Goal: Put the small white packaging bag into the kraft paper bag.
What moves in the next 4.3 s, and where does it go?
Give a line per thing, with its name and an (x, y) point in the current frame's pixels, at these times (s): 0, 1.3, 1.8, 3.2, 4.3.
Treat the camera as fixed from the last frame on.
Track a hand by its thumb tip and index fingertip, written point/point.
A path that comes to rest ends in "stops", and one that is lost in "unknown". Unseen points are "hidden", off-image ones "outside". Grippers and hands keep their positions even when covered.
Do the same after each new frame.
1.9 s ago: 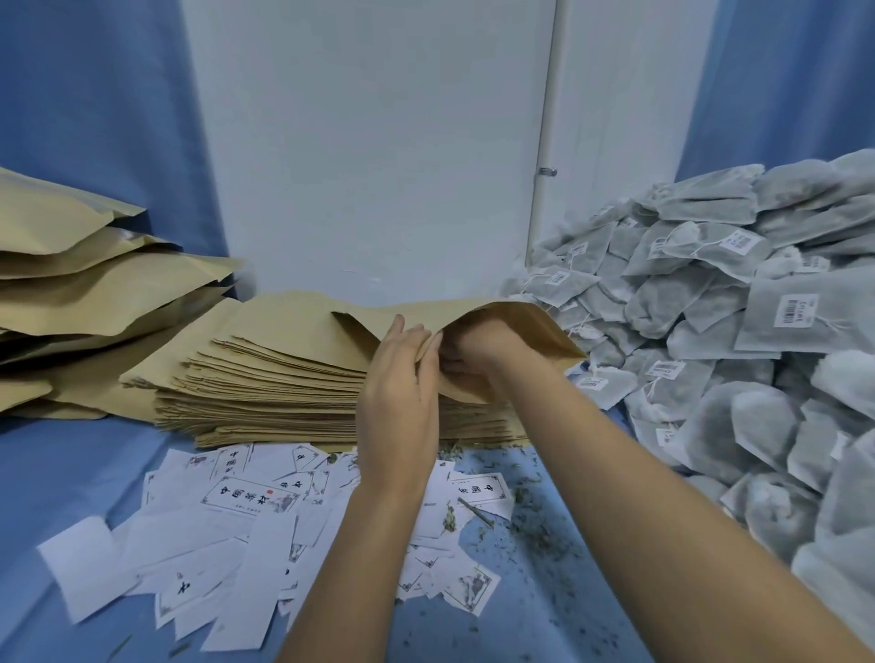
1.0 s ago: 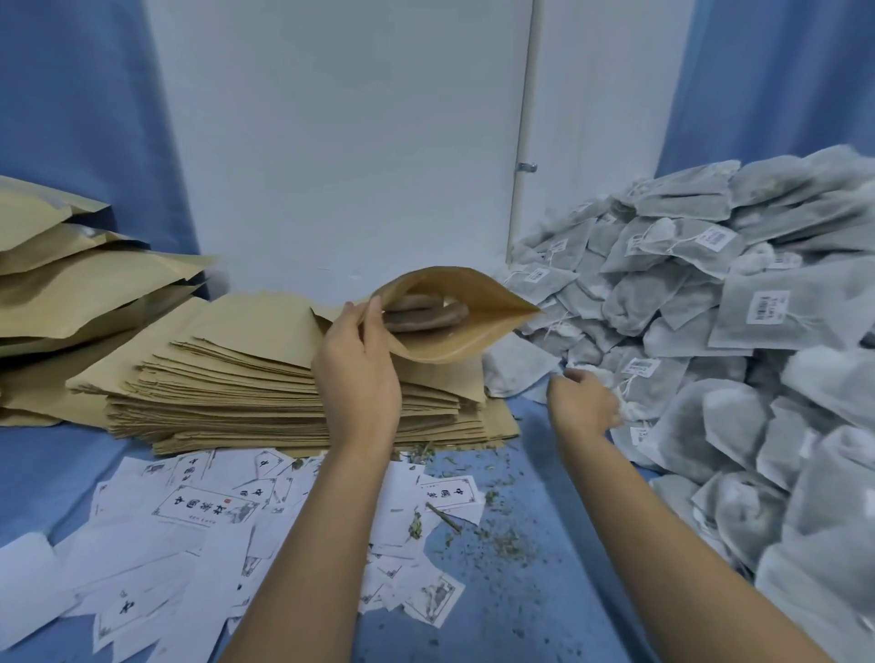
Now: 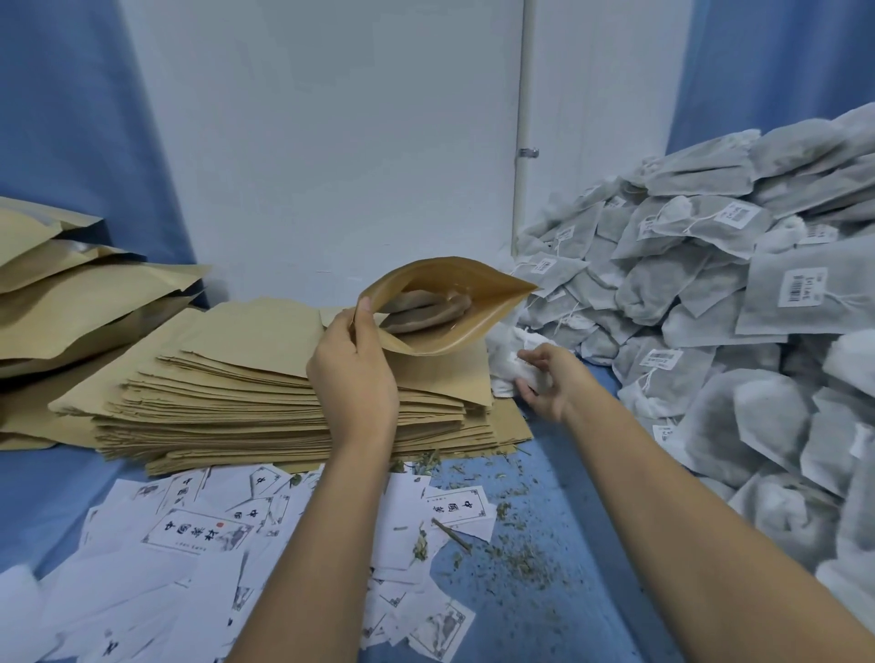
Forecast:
kraft paper bag: (437, 306) (377, 301) (381, 319) (412, 309) (396, 300)
small white sachet: (517, 355) (442, 327) hidden hidden hidden
small white sachet: hidden hidden hidden (522, 349) (421, 337)
left hand: (355, 299)/(379, 319) (342, 314)/(354, 305) (376, 344)/(378, 329) (355, 296)/(371, 305) (354, 304)/(376, 316)
right hand: (524, 356)/(520, 352) (470, 305)/(451, 315) (390, 334)/(380, 340) (494, 356)/(496, 334) (446, 324)/(439, 307)

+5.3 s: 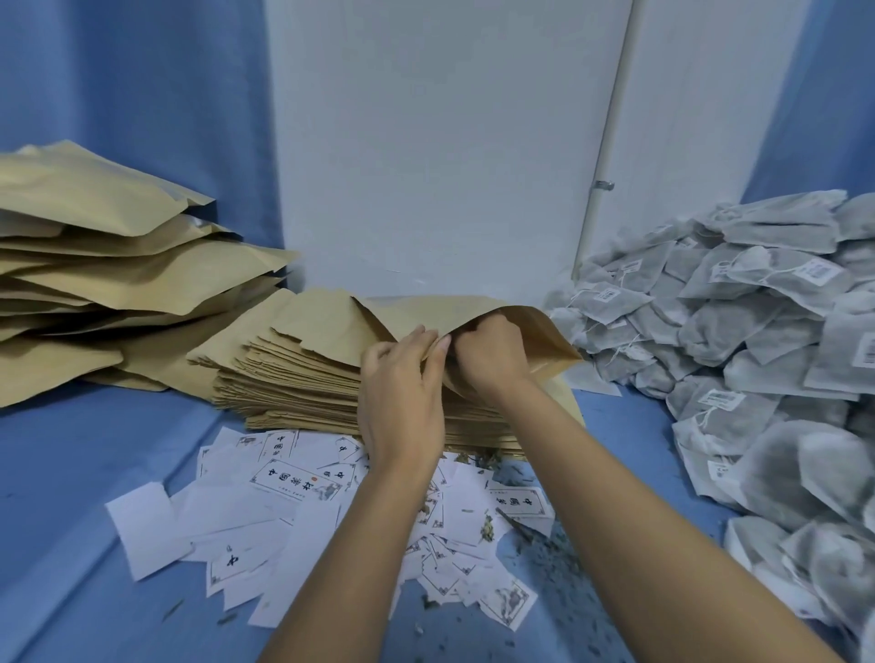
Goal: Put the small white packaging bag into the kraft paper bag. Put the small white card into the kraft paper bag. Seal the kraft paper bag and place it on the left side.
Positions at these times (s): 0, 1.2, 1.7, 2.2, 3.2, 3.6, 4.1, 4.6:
kraft paper bag: (458, 323) (457, 346) (446, 348) (481, 339) (475, 344) (475, 346) stops
small white printed card: hidden (397, 460) (473, 318) (454, 366) hidden hidden hidden hidden
left hand: (443, 335)/(435, 321) (386, 343)/(397, 327) (388, 336)/(403, 325) (424, 344)/(437, 341) (457, 376)/(451, 385) (448, 372)/(437, 387) (443, 375)/(427, 383) (438, 373)/(445, 389)
right hand: (465, 338)/(454, 345) (389, 465)/(400, 456) (505, 307)/(491, 298) (469, 369)/(452, 372) (466, 374)/(478, 396) (471, 379)/(484, 395) (488, 382)/(498, 395) (476, 380)/(480, 399)

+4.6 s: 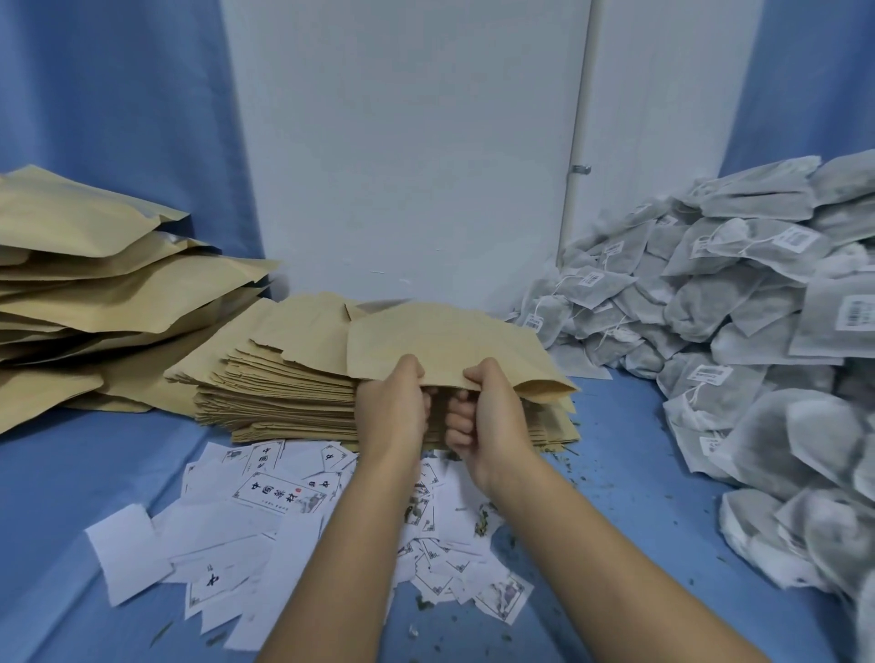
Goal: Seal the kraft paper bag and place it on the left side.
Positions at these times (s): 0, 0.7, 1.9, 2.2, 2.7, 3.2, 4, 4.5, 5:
kraft paper bag: (451, 344) (419, 345) (365, 342) (371, 342) (408, 345) (432, 348) (282, 300) (60, 171) (52, 217)
left hand: (421, 371)/(427, 386) (430, 376)/(427, 388) (413, 377)/(416, 397) (398, 371)/(412, 392) (438, 378)/(443, 403) (369, 369)/(363, 378) (314, 337)/(303, 316) (93, 218)/(114, 226) (101, 266)/(76, 267)
right hand: (459, 375)/(463, 394) (460, 382)/(476, 396) (444, 385)/(456, 399) (463, 376)/(470, 390) (443, 378)/(449, 400) (468, 382)/(484, 396) (389, 369)/(395, 358) (185, 250)/(182, 255) (167, 277)/(162, 276)

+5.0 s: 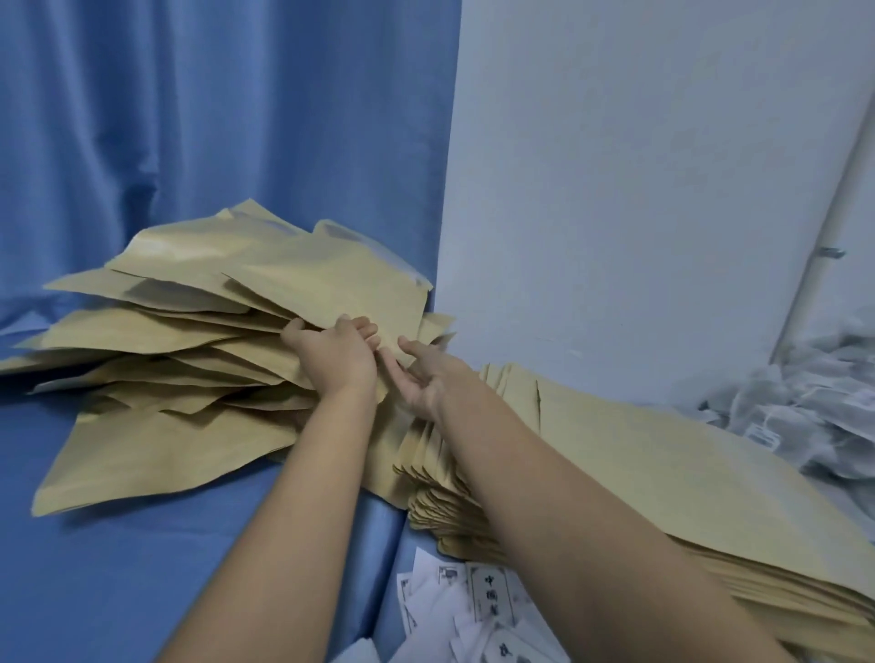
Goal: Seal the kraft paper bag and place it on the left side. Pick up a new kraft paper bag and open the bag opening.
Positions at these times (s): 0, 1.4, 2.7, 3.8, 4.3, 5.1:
kraft paper bag: (335, 280) (276, 274) (355, 311) stops
kraft paper bag: (690, 478) (690, 478) (662, 461) (560, 423) (565, 422) (580, 426)
left hand: (335, 323)/(307, 319) (272, 336)/(269, 332) (563, 499)/(577, 490) (728, 528)/(719, 511) (749, 533)/(748, 518) (614, 517)/(636, 456)
right hand: (389, 339)/(383, 338) (330, 347)/(331, 332) (665, 502)/(649, 476) (737, 549)/(736, 525) (729, 545)/(788, 564) (811, 528)/(781, 518)

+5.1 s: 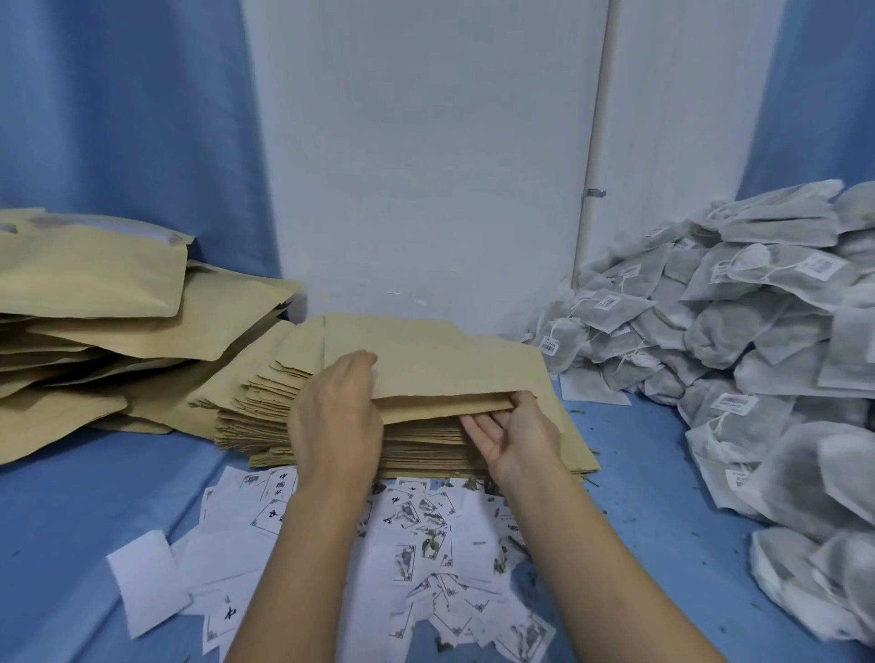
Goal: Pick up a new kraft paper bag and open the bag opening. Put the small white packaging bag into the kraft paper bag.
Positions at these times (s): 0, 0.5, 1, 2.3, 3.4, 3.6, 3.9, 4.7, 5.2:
kraft paper bag: (431, 364) (423, 355) (436, 367) (445, 369) (569, 347) (572, 335) (551, 301) (543, 275) (521, 250)
small white sachet: hidden hidden hidden (732, 412) (700, 425) (680, 426) (614, 405) (604, 422) (604, 422)
left hand: (347, 402)/(367, 356) (338, 390)/(361, 349) (357, 394)/(378, 351) (393, 344)/(401, 315) (494, 340)/(496, 359) (495, 331)/(507, 350) (478, 305)/(499, 331) (482, 281)/(501, 316) (452, 271)/(475, 307)
right hand: (501, 388)/(490, 387) (501, 386)/(514, 378) (499, 390)/(500, 370) (525, 342)/(512, 318) (689, 468)/(680, 440) (701, 456)/(673, 436) (649, 425)/(617, 405) (617, 364)/(597, 310) (609, 320)/(601, 303)

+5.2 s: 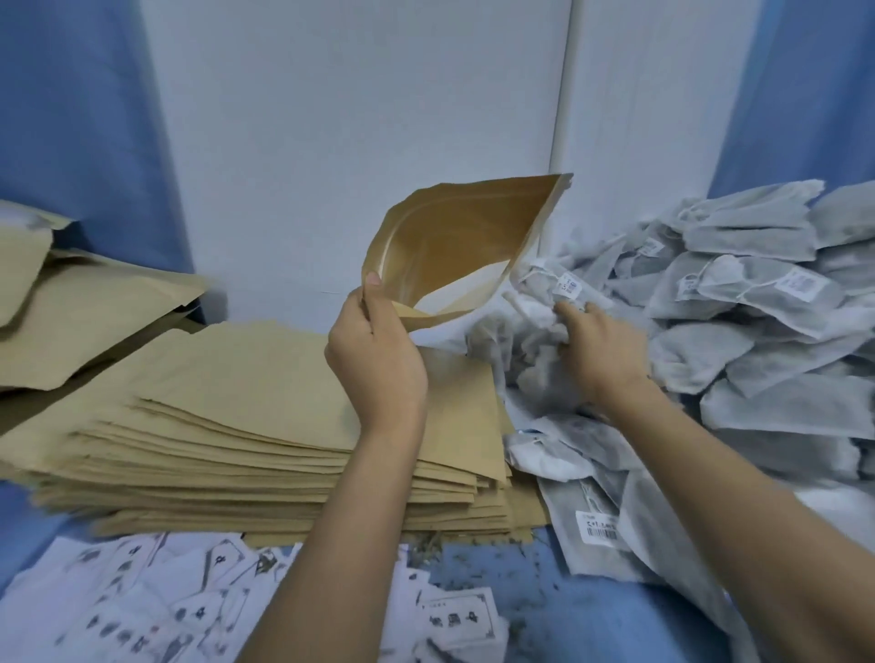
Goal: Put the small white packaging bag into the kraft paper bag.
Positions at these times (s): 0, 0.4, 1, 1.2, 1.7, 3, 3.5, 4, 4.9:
kraft paper bag: (458, 250) (409, 306) (363, 319) (354, 316) (329, 294) (382, 389) (383, 398) (377, 399) (367, 398)
small white sachet: hidden (519, 382) (508, 391) (474, 412) (434, 414) (364, 411) (337, 406) stops
small white sachet: hidden hidden hidden hidden hidden hidden (531, 385) (526, 363) (476, 457)
left hand: (364, 277)/(390, 326) (276, 328)/(319, 388) (213, 352)/(257, 430) (205, 353)/(246, 420) (157, 358)/(233, 359) (307, 402)/(318, 376) (274, 388)/(299, 378) (256, 390)/(285, 390) (245, 389)/(279, 387)
right hand: (570, 334)/(562, 312) (490, 457)/(514, 376) (524, 390)/(533, 363) (457, 431)/(508, 377) (444, 409)/(449, 412) (360, 424)/(355, 410) (517, 420)/(505, 434) (533, 401)/(532, 392) (531, 419)/(498, 418)

